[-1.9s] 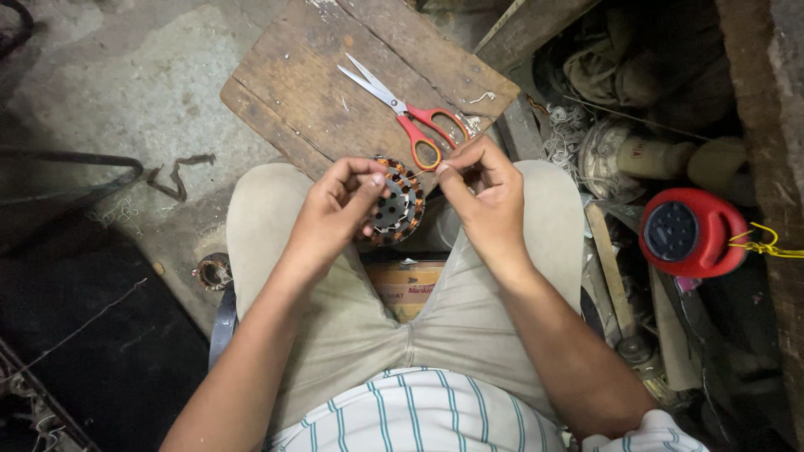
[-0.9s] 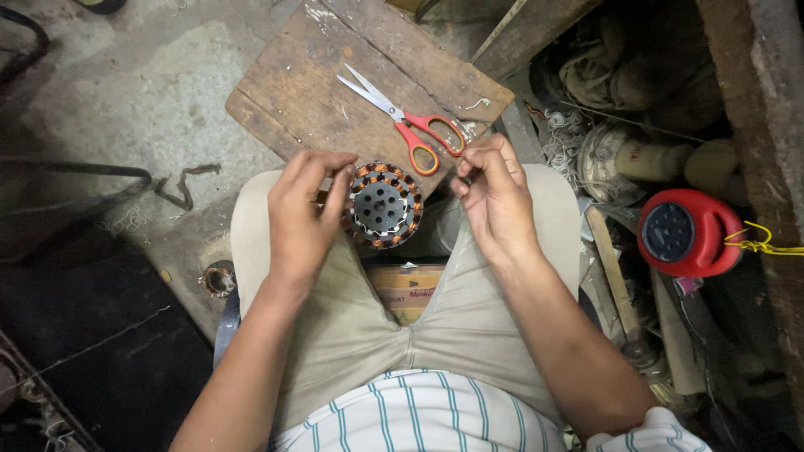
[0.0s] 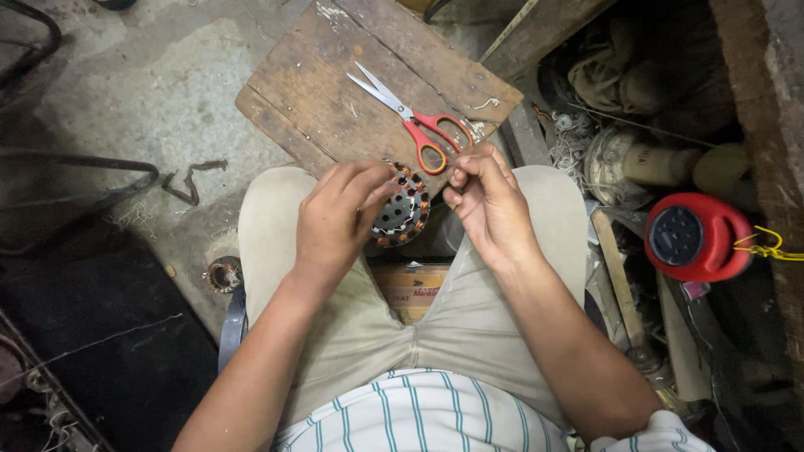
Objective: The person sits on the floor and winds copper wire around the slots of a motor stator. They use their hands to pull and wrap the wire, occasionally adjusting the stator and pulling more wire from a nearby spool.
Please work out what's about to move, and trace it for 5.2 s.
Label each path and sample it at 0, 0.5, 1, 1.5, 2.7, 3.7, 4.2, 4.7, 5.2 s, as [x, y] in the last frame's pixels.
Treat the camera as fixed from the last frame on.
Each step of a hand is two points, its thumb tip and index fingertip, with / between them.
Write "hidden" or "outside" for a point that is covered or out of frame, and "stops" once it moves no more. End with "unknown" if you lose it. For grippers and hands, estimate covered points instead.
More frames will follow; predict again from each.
thin copper wire piece: [430, 167] [429, 168] [420, 170] [412, 182] hidden hidden hidden hidden hidden
left hand: [390, 192]/[385, 175] [386, 185]/[385, 173] [379, 180]/[378, 174] [393, 194]/[403, 179] [371, 211]/[376, 199] [399, 239]/[400, 239] [390, 244]/[393, 240] [383, 228]/[383, 222] [393, 276]/[404, 273]
right hand: [466, 161]/[477, 171] [464, 164]/[474, 170] [452, 165]/[458, 166] [418, 199]/[415, 169] [399, 234]/[402, 227] [414, 275]/[419, 268] [413, 278]/[417, 268] [409, 270]/[425, 269] [419, 275]/[411, 286]

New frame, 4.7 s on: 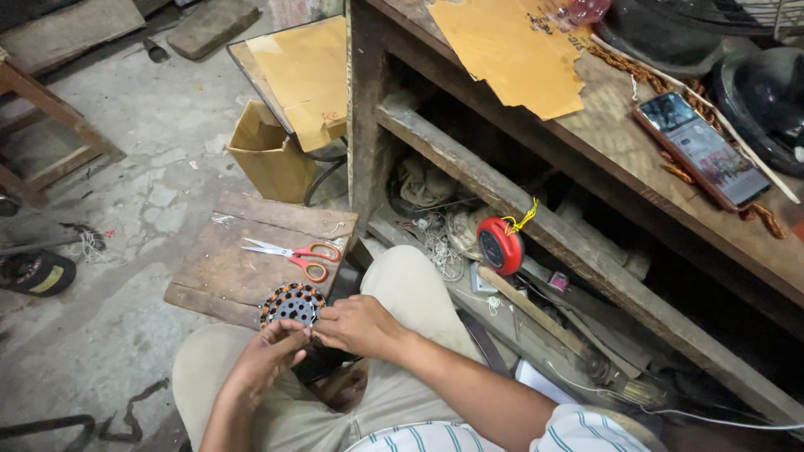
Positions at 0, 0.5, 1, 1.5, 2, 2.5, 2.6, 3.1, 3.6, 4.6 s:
left hand: [302, 332]/[302, 329] [305, 345]/[307, 336] [302, 345]/[301, 333] [293, 355]/[295, 345] [297, 341]/[304, 339] [347, 347]/[342, 338] [350, 347]/[349, 338] [316, 314]/[327, 329] [327, 331]/[321, 330] [320, 327]/[321, 342]
right hand: [319, 339]/[330, 333] [326, 338]/[327, 350] [330, 343]/[325, 333] [344, 341]/[335, 331] [340, 337]/[342, 330] [352, 322]/[362, 331] [362, 323]/[373, 331] [332, 329]/[331, 322] [338, 323]/[338, 328] [334, 339]/[331, 329]

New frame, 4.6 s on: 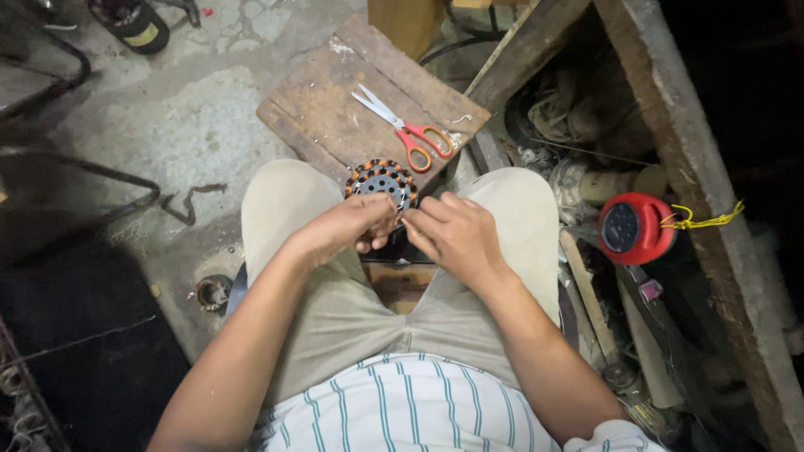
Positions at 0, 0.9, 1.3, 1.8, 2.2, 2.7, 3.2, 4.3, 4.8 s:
thin copper wire piece: [400, 216] [412, 209] [406, 208] [398, 218] [407, 215] [400, 223] [389, 227] [404, 223] [416, 223]
left hand: [394, 209]/[388, 224] [399, 210]/[391, 205] [400, 202]/[394, 226] [391, 213]/[390, 228] [399, 224]/[389, 218] [380, 229]/[376, 222] [363, 244]/[366, 254] [390, 227]/[389, 243] [400, 229]/[389, 220]
right hand: [408, 229]/[410, 217] [430, 216]/[425, 225] [410, 218]/[408, 205] [408, 224]/[414, 218] [421, 221]/[422, 225] [421, 233]/[429, 229] [418, 233]/[420, 226] [418, 223]/[419, 213] [432, 221]/[432, 226]

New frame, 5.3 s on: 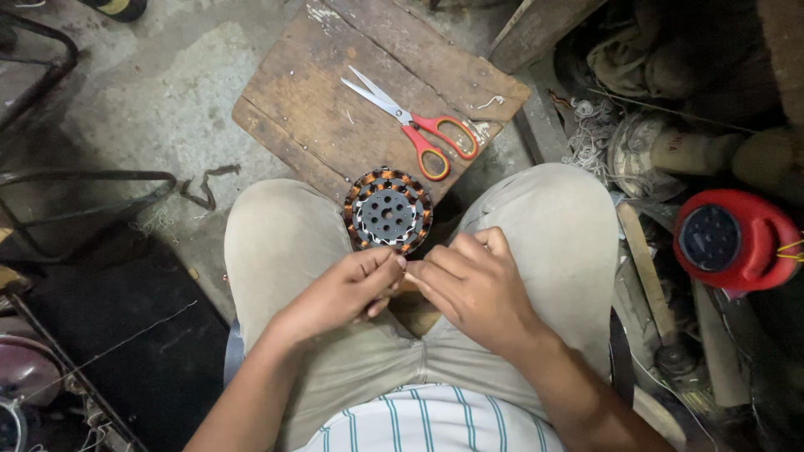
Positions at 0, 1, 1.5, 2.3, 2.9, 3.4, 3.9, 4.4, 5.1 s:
thin copper wire piece: [404, 267] [413, 279] [404, 287] [380, 289] [369, 286] [364, 283] [361, 279] [372, 271] [401, 254]
left hand: [404, 261]/[392, 289] [406, 311]/[407, 302] [376, 295]/[362, 305] [360, 286]/[338, 286] [339, 265]/[321, 278] [334, 251]/[320, 273] [325, 243]/[335, 265] [333, 249]/[347, 274] [369, 264]/[374, 248]
right hand: [416, 283]/[410, 265] [426, 282]/[430, 295] [434, 287]/[441, 303] [412, 304]/[401, 302] [409, 309]/[407, 299] [402, 314]/[397, 293] [417, 318]/[414, 302] [427, 293]/[437, 292] [447, 257]/[446, 251]

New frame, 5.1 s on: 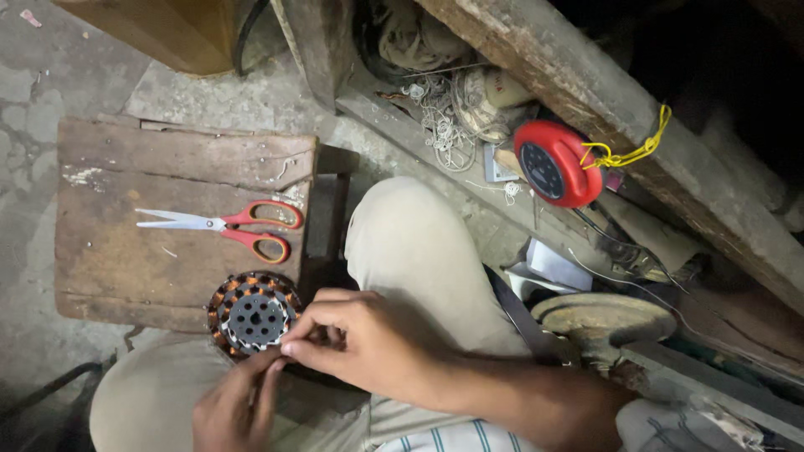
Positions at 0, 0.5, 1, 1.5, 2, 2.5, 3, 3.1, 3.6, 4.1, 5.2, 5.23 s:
thin copper wire piece: [279, 353] [257, 333] [255, 325] [256, 320] [258, 318] [260, 315] [259, 315] [259, 312] [259, 311] [261, 312] hidden hidden
length of white string: hidden hidden hidden hidden [445, 104] [446, 100] [459, 99] [466, 98] [478, 93] [453, 69] [405, 125] [389, 138]
left hand: [278, 364]/[272, 348] [245, 339]/[237, 335] [248, 331]/[239, 323] [249, 328]/[240, 320] [252, 325]/[244, 315] [255, 322]/[248, 315] [254, 323]/[248, 316] [254, 320]/[248, 314] [256, 319]/[250, 312] [256, 320]/[250, 313] [256, 339]/[250, 329] [254, 343]/[250, 333]
right hand: [290, 354]/[293, 343] [448, 178]/[454, 171] [455, 121]/[452, 111] [452, 121]/[452, 113] [453, 109]/[451, 103] [455, 101]/[454, 98] [467, 98]/[461, 100] [478, 97]/[470, 103] [483, 91]/[476, 87] [458, 68]/[457, 62] [426, 126]/[406, 131] [416, 144]/[395, 142]

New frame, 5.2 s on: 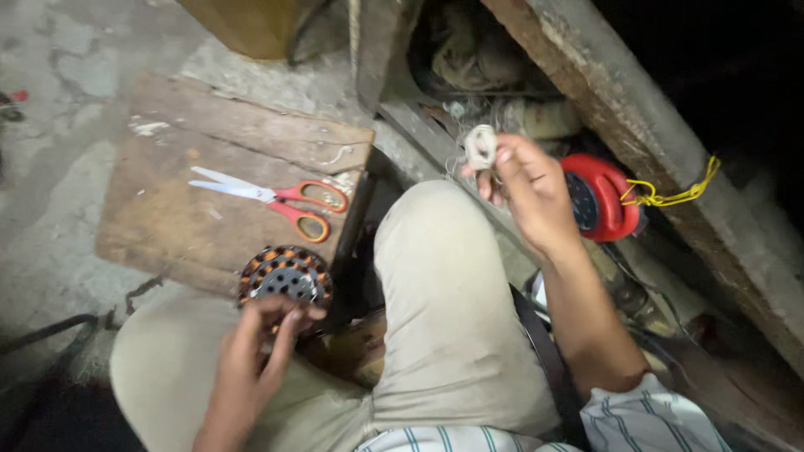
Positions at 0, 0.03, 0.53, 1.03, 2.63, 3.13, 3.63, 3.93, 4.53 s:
length of white string: [480, 147] [466, 156] [329, 346] [294, 340] [383, 303] [407, 356] [330, 396] [321, 391] [310, 442]
left hand: [296, 319]/[292, 308] [294, 321]/[292, 311] [306, 378]/[321, 367] [258, 343]/[270, 335] unknown
right hand: [501, 152]/[479, 152] [491, 166]/[469, 161] [361, 368]/[338, 348] [371, 371]/[356, 339] [635, 331]/[628, 329] [621, 320]/[622, 315] [403, 410]/[388, 372] [356, 382]/[355, 380] [338, 408]/[328, 391]

